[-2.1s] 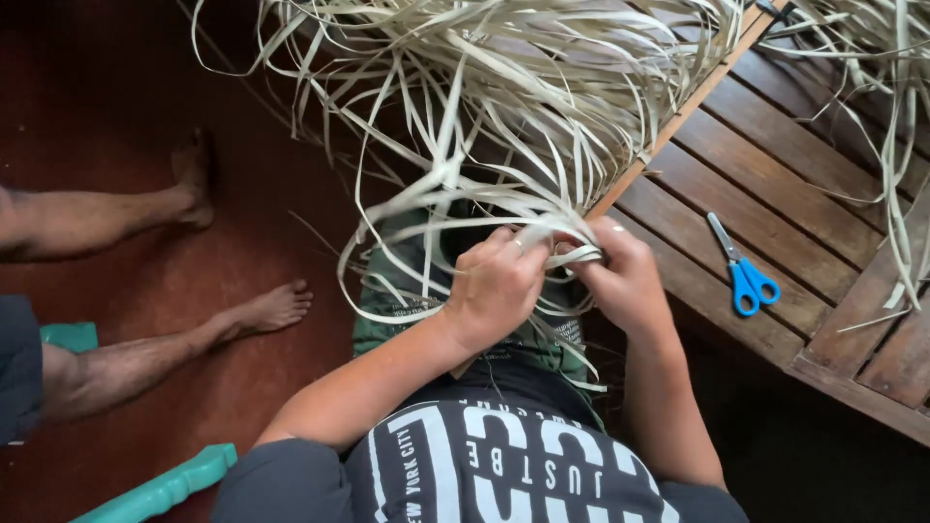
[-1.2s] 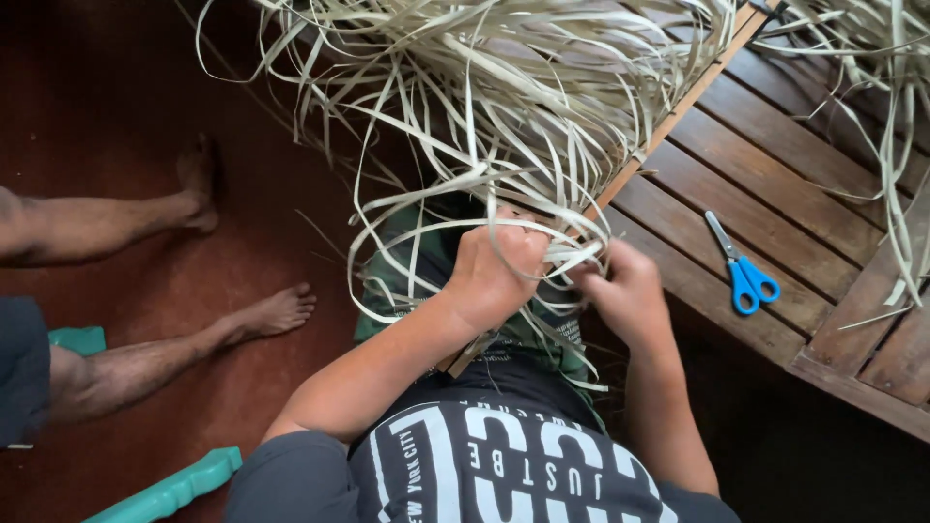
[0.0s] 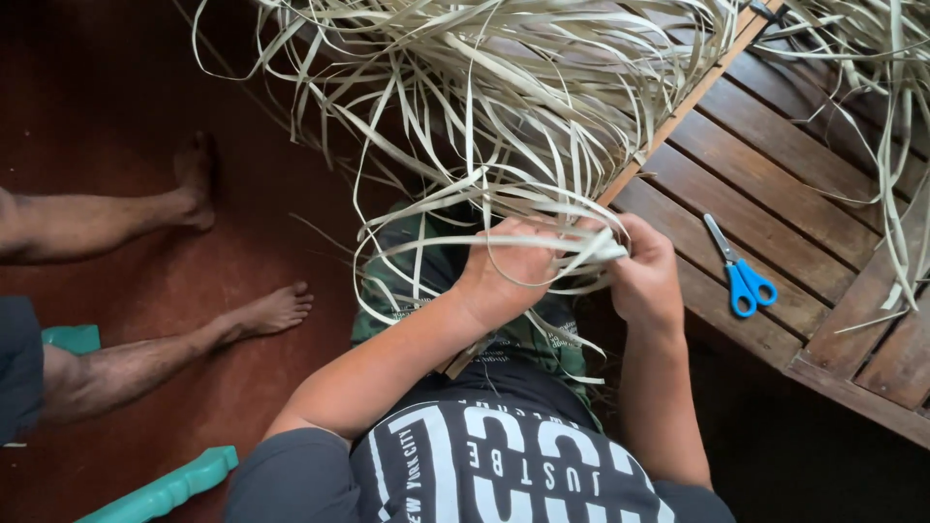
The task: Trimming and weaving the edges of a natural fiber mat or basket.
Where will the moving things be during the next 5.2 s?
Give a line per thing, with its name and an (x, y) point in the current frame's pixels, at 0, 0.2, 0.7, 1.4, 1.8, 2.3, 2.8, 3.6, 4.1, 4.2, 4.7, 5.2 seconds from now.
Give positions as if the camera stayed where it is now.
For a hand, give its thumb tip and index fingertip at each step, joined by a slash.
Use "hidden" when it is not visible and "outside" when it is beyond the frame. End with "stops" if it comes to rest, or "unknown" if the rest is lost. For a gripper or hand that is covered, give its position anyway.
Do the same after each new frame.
pale palm leaf weaving strips: (573, 235) (567, 232) (565, 198) (583, 227) (587, 228) (574, 185) (578, 192) (585, 179) (581, 191) (559, 195) (573, 206) (559, 196)
left hand: (557, 244)/(551, 258) (549, 260)/(540, 258) (552, 246)/(555, 244) (548, 244)/(559, 234) (530, 249)/(551, 254) (558, 172)/(557, 176) (562, 208)/(566, 157) (559, 252)/(553, 238) (516, 193)/(527, 186) (616, 289)/(622, 259) (559, 251)/(559, 261) (598, 278)/(612, 261)
right hand: (581, 247)/(584, 220) (571, 278)/(584, 240) (599, 286)/(592, 266) (621, 259)/(636, 278) (586, 339)/(617, 315) (612, 363)/(589, 325) (582, 371)/(587, 314) (657, 282)/(654, 280) (679, 280)/(673, 279) (657, 284)/(648, 282) (636, 295)/(630, 284) (650, 285)/(638, 319)

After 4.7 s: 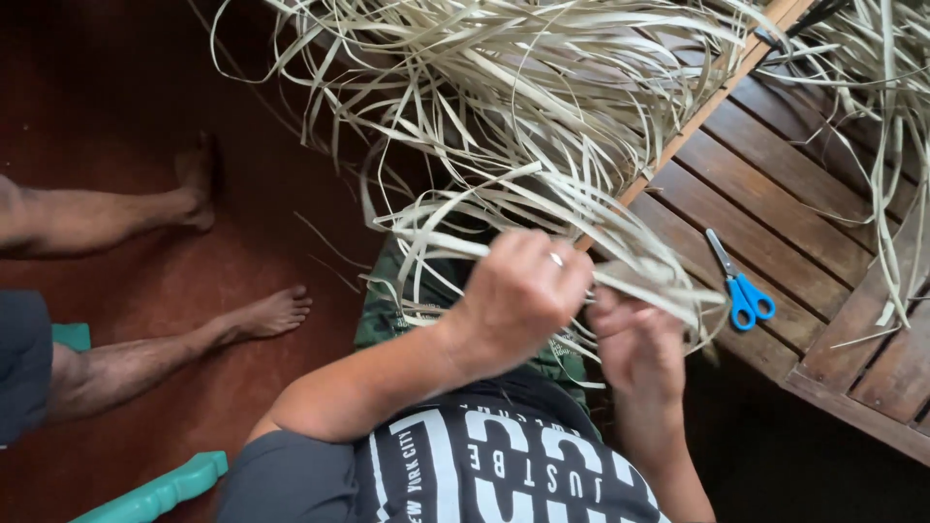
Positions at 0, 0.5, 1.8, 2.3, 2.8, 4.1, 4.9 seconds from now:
pale palm leaf weaving strips: (584, 218) (571, 207) (571, 185) (537, 200) (555, 225) (533, 238) (530, 237)
left hand: (572, 261)/(571, 270) (612, 287)/(625, 271) (533, 274)/(579, 263) (512, 223)/(529, 230) (539, 311)/(587, 284) (538, 277)/(529, 280) (587, 332)/(589, 329)
right hand: (643, 306)/(637, 295) (655, 297)/(643, 330) (796, 267)/(797, 254) (556, 313)/(549, 338) (729, 329)/(794, 310) (555, 285)/(557, 299) (564, 237)/(562, 232)

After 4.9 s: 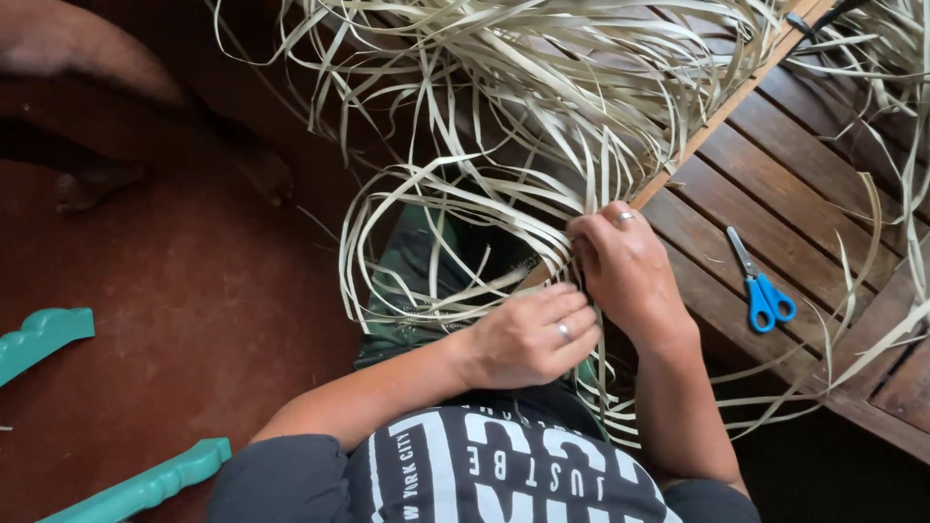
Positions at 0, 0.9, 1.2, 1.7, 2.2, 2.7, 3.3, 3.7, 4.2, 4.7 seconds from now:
pale palm leaf weaving strips: (541, 235) (548, 246) (540, 248) (551, 244) (541, 245) (541, 248) (544, 246) (546, 248) (556, 245) (560, 249)
long wooden clamp stick: (648, 190) (648, 190) (648, 190) (648, 190) (639, 193) (660, 214) stops
left hand: (600, 337)/(601, 333) (463, 190)/(485, 200) (274, 191)/(229, 179) (581, 341)/(566, 307) (509, 348)/(508, 296) (499, 338)/(508, 290) (531, 332)/(519, 282) (538, 304)/(533, 284) (561, 299)/(541, 283) (535, 275)/(531, 279)
right hand: (576, 235)/(574, 231) (581, 272)/(580, 274) (580, 273)/(575, 271) (630, 243)/(601, 238) (589, 262)/(583, 245) (613, 251)/(619, 238) (585, 229)/(614, 161) (576, 229)/(589, 201) (605, 237)/(618, 202) (590, 239)/(587, 236)

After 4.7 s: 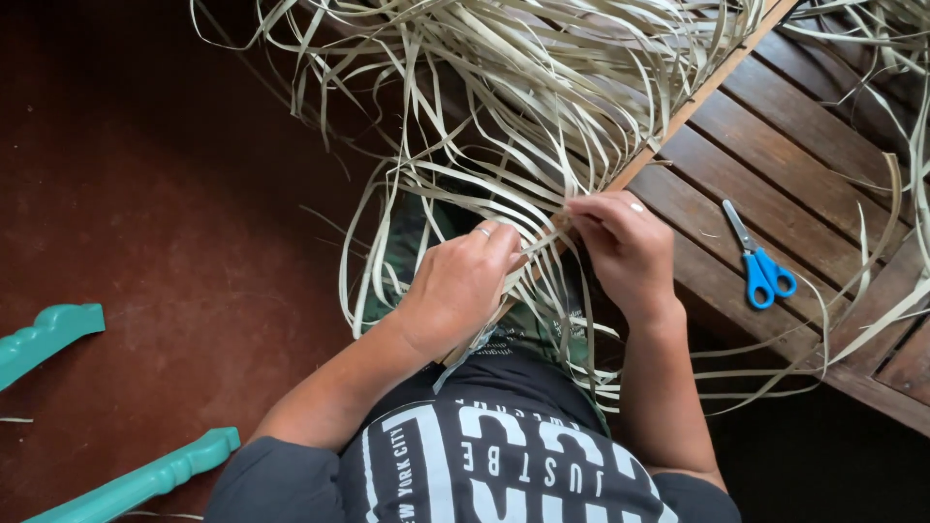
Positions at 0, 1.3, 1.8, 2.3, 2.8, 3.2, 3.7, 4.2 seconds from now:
pale palm leaf weaving strips: (541, 225) (547, 224) (545, 212) (539, 234) (528, 226) (525, 228) (553, 227) (595, 234)
left hand: (514, 252)/(510, 257) (533, 258)/(528, 223) (547, 234)/(570, 219) (543, 203)/(533, 215) (534, 193)/(533, 202) (536, 196)/(531, 205) (526, 195)/(552, 184) (556, 233)/(576, 224)
right hand: (573, 215)/(568, 211) (580, 218)/(584, 209) (528, 307)/(536, 289) (521, 350)/(568, 257) (555, 266)/(557, 236) (560, 266)/(554, 250) (541, 328)/(538, 291) (592, 280)/(605, 236)

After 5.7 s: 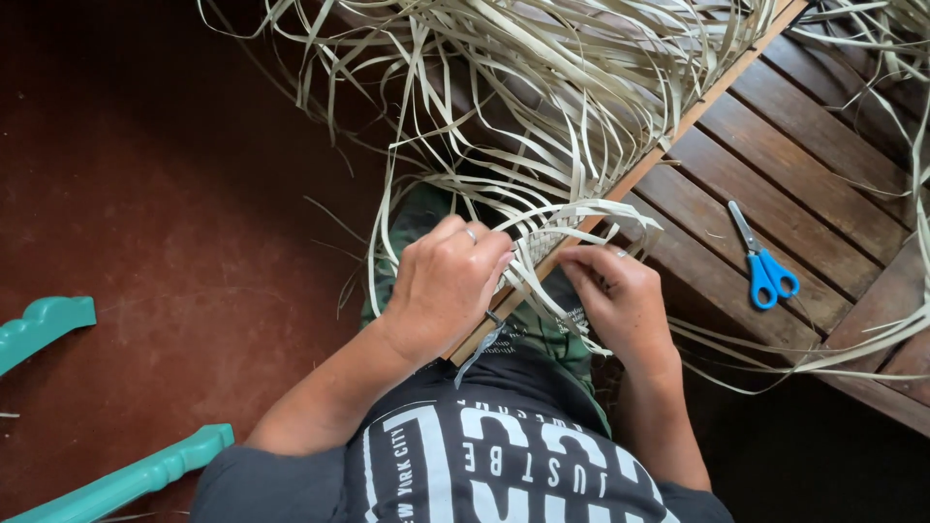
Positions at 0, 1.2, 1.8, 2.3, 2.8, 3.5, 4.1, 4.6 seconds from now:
pale palm leaf weaving strips: (549, 221) (586, 232) (592, 202) (611, 205) (575, 218) (566, 212) (566, 218) (573, 226)
left hand: (503, 258)/(503, 255) (558, 247)/(573, 223) (581, 205)/(572, 201) (596, 209)/(599, 199) (540, 255)/(486, 258) (534, 259)/(543, 267) (545, 245)/(543, 251) (536, 243)/(533, 247)
right hand: (556, 265)/(555, 258) (664, 250)/(641, 248) (568, 299)/(540, 305) (611, 232)/(625, 205) (551, 253)/(539, 238) (527, 245)/(532, 257) (550, 244)/(558, 259) (570, 290)/(591, 284)

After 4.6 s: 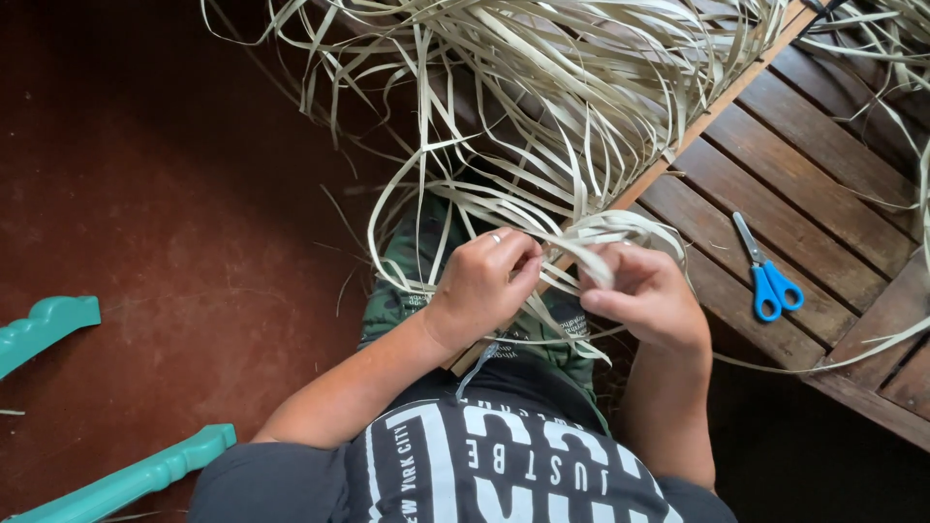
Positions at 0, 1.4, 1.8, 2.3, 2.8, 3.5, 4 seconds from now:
pale palm leaf weaving strips: (578, 238) (582, 223) (591, 228) (591, 222) (620, 228) (628, 230) (643, 192)
left hand: (541, 255)/(538, 259) (553, 244)/(549, 243) (557, 247)/(552, 242) (569, 243)/(553, 241) (574, 248)/(552, 243) (552, 228)/(570, 235) (645, 195)/(634, 194)
right hand: (575, 303)/(596, 297) (588, 259)/(602, 251) (589, 265)/(605, 259) (579, 242)/(590, 240) (708, 294)/(782, 248) (685, 303)/(689, 280) (611, 319)/(657, 312)

